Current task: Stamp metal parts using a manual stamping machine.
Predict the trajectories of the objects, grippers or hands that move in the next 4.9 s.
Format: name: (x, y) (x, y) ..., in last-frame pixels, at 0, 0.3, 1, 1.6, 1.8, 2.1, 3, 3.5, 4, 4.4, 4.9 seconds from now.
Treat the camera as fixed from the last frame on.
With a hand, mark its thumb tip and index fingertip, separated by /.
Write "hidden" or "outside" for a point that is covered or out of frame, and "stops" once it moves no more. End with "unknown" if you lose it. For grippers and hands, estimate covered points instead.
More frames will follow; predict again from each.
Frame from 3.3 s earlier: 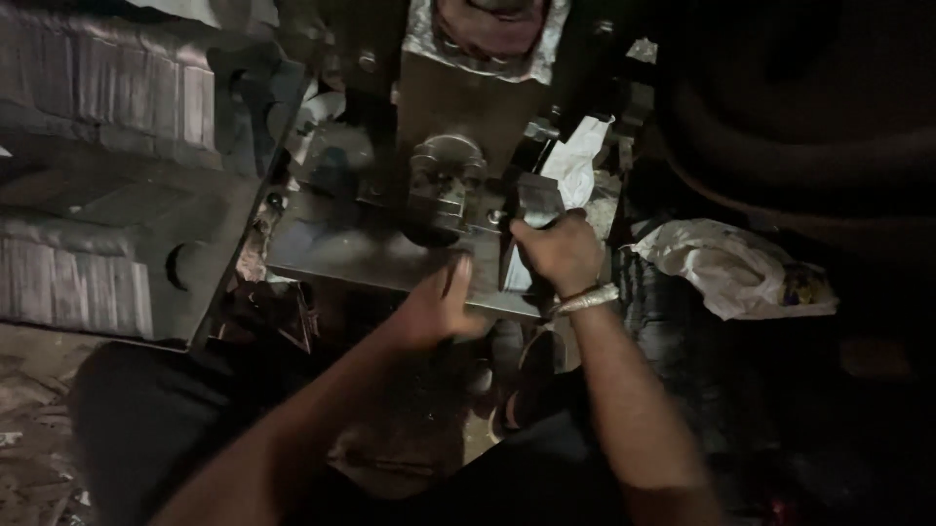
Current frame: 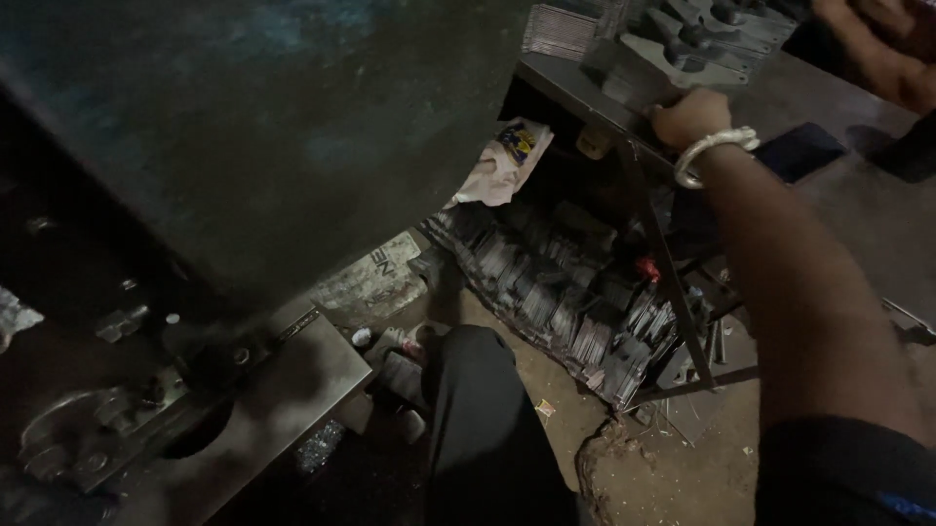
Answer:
stack of punched metal plates: (646, 91) (618, 93) hidden hidden hidden hidden hidden hidden hidden hidden hidden
right hand: (648, 112)/(688, 127) (614, 107)/(643, 125) (432, 261)/(432, 253) (329, 519)/(321, 502) (335, 509)/(327, 491) (339, 508)/(326, 490) outside outside outside outside outside

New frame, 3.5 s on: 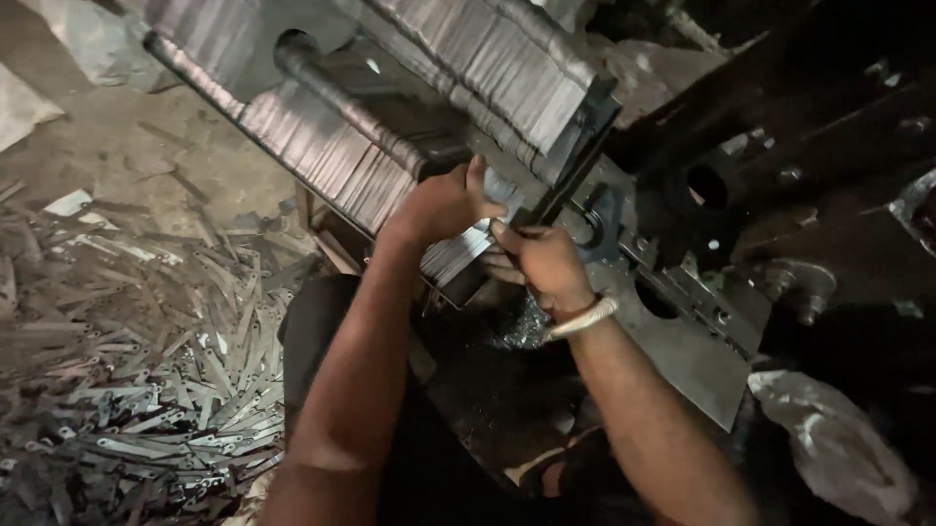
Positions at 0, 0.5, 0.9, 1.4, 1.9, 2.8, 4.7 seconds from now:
stack of notched metal blanks: (475, 229) (501, 229) (546, 216) (592, 220) (584, 220) (609, 207) hidden
dark blue notched metal plate: (605, 234) (605, 234) (605, 234) hidden hidden (609, 280) outside
left hand: (500, 189)/(475, 165) (512, 220)/(504, 181) (592, 268)/(599, 171) (630, 255)/(637, 171) (642, 302)/(645, 213) (587, 267)/(640, 207) unknown
right hand: (500, 225)/(493, 236) (522, 251)/(512, 257) (597, 268)/(594, 296) (646, 268)/(633, 268) (645, 317)/(660, 339) (612, 308)/(609, 285) outside

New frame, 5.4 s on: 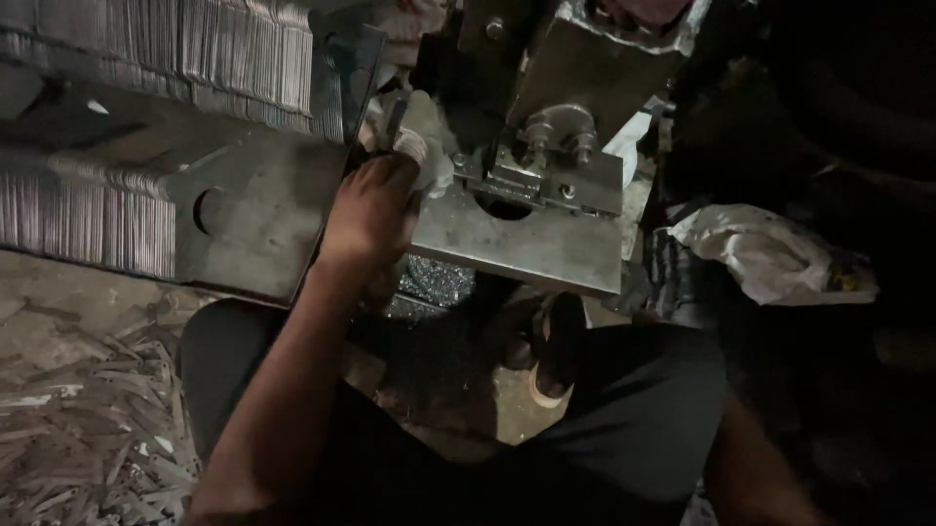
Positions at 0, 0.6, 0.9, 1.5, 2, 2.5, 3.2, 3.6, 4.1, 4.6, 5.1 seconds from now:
notched metal plate: hidden hidden (422, 143) (520, 214) (514, 208) (498, 207) (486, 206) (500, 240) (518, 247) (598, 258) (608, 217)
left hand: (417, 198)/(417, 174) (417, 194)/(419, 167) (406, 198)/(416, 163) (509, 278)/(514, 251) (514, 275)/(519, 245) (509, 266)/(506, 221) (200, 355)/(182, 340) (325, 255)/(306, 235) (405, 208)/(410, 167) (490, 287)/(511, 263) (508, 286)/(516, 257)
right hand: (669, 273)/(660, 272) (685, 299)/(688, 315) (708, 304)/(713, 313) (603, 190)/(626, 189) (545, 243)/(533, 222) (518, 250)/(509, 222) (514, 185)/(516, 209) (520, 226)/(511, 212) (527, 221)/(514, 234) (614, 244)/(604, 252) (605, 210)/(620, 206)

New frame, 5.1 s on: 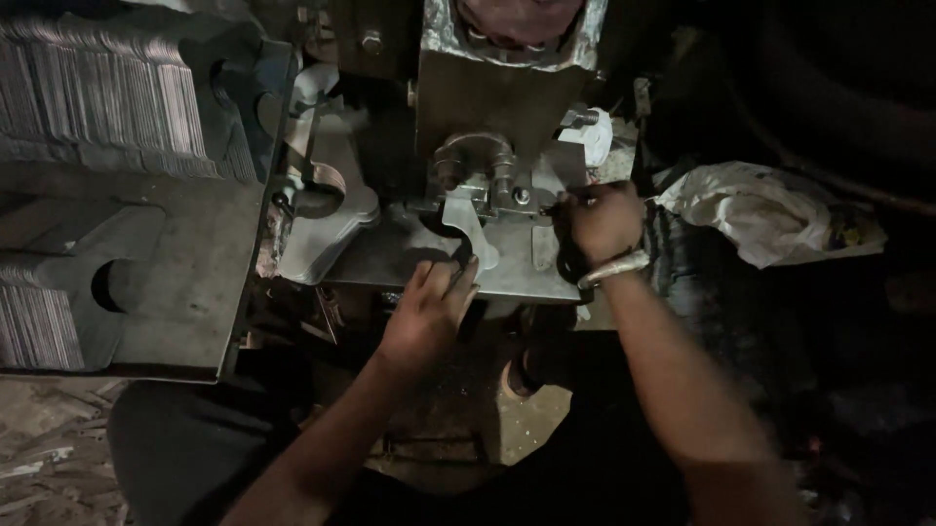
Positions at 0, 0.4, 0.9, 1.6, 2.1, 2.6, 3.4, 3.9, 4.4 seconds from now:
notched metal plate: (474, 238) (470, 228) (470, 268) (467, 258) (565, 230) (559, 206) (564, 221) stops
notched metal plate: hidden hidden hidden (401, 226) (476, 244) (470, 254) (463, 286) (466, 269) (465, 266)
left hand: (472, 292)/(475, 260) (475, 289)/(478, 257) (351, 241)/(328, 200) (398, 290)/(407, 260) (464, 298)/(471, 261) (467, 309)/(468, 268) (368, 269)/(360, 223) (348, 270)/(350, 228) (340, 237)/(343, 210)
right hand: (565, 194)/(580, 187) (509, 272)/(483, 233) (484, 237)/(473, 263) (477, 226)/(465, 242) (584, 225)/(588, 218) (567, 210)/(573, 194) (480, 256)/(471, 275) (484, 234)/(474, 250) (485, 238)/(470, 245)

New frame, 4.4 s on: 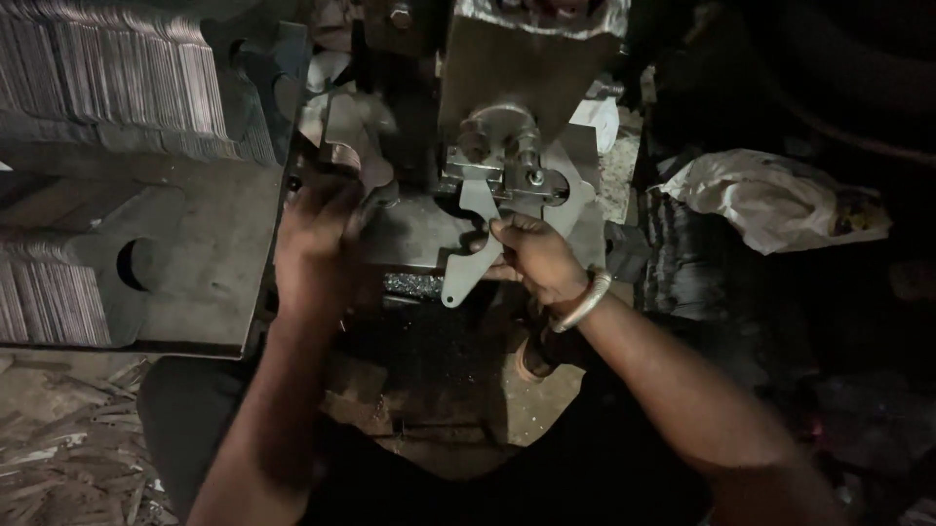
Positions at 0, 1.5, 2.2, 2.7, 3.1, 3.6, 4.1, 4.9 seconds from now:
notched metal plate: (483, 243) (581, 200) (577, 188) (577, 188) (577, 188) (577, 188) (577, 188) hidden
notched metal plate: hidden (498, 225) (497, 217) (486, 249) (470, 243) (482, 238) (539, 244) (566, 190)
notched metal plate: hidden hidden hidden hidden hidden (420, 199) (484, 230) (488, 231)
left hand: (354, 216)/(357, 189) (490, 278)/(495, 247) (487, 275)/(490, 245) (479, 285)/(476, 255) (358, 245)/(340, 194) (410, 280)/(413, 246) (477, 282)/(474, 253) (482, 285)/(479, 244)
right hand: (498, 220)/(482, 227) (598, 192)/(592, 201) (567, 199)/(571, 184) (495, 267)/(484, 245) (484, 216)/(480, 240) (497, 217)/(488, 233) (556, 235)/(555, 232) (547, 215)/(544, 198)

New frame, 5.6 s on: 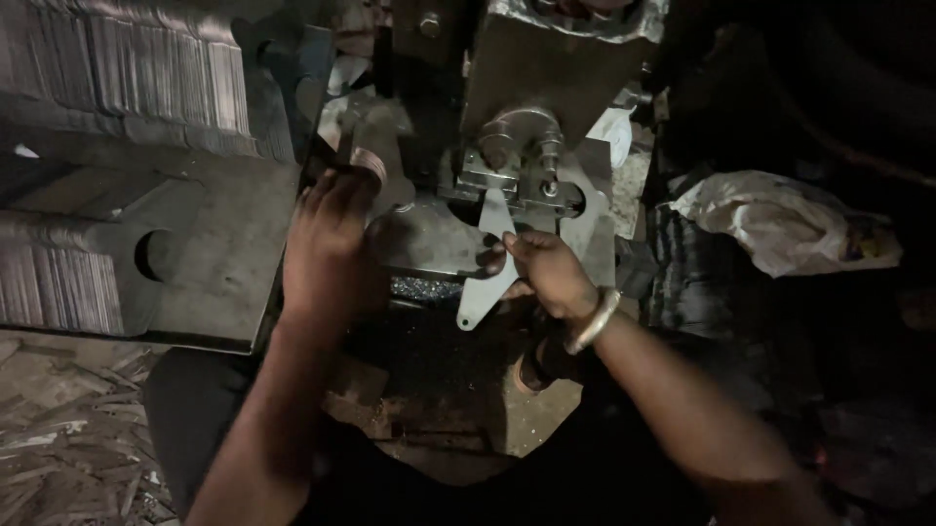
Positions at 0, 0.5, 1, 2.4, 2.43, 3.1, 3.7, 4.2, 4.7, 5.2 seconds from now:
notched metal plate: (496, 260) (494, 250) (511, 251) (594, 197) (594, 197) (594, 197) (594, 197) hidden hidden hidden
notched metal plate: hidden hidden (485, 236) (480, 271) (475, 260) (494, 251) (526, 262) (589, 211) stops
notched metal plate: hidden hidden hidden hidden hidden hidden (488, 228) (494, 230) (501, 230) (489, 262)
left hand: (387, 218)/(364, 180) (380, 224)/(372, 197) (462, 289)/(473, 256) (473, 280)/(467, 241) (465, 276)/(456, 230) (371, 244)/(374, 194) (476, 292)/(483, 255) (492, 288)/(492, 252) (494, 284)/(498, 252) (388, 237)/(370, 188)
right hand: (504, 230)/(489, 256) (508, 216)/(495, 239) (524, 233)/(517, 239) (503, 280)/(498, 266) (502, 279)/(499, 271) (509, 218)/(492, 234) (549, 245)/(541, 244) (597, 186)/(611, 179) (544, 256)/(527, 219) (497, 248)/(487, 267)

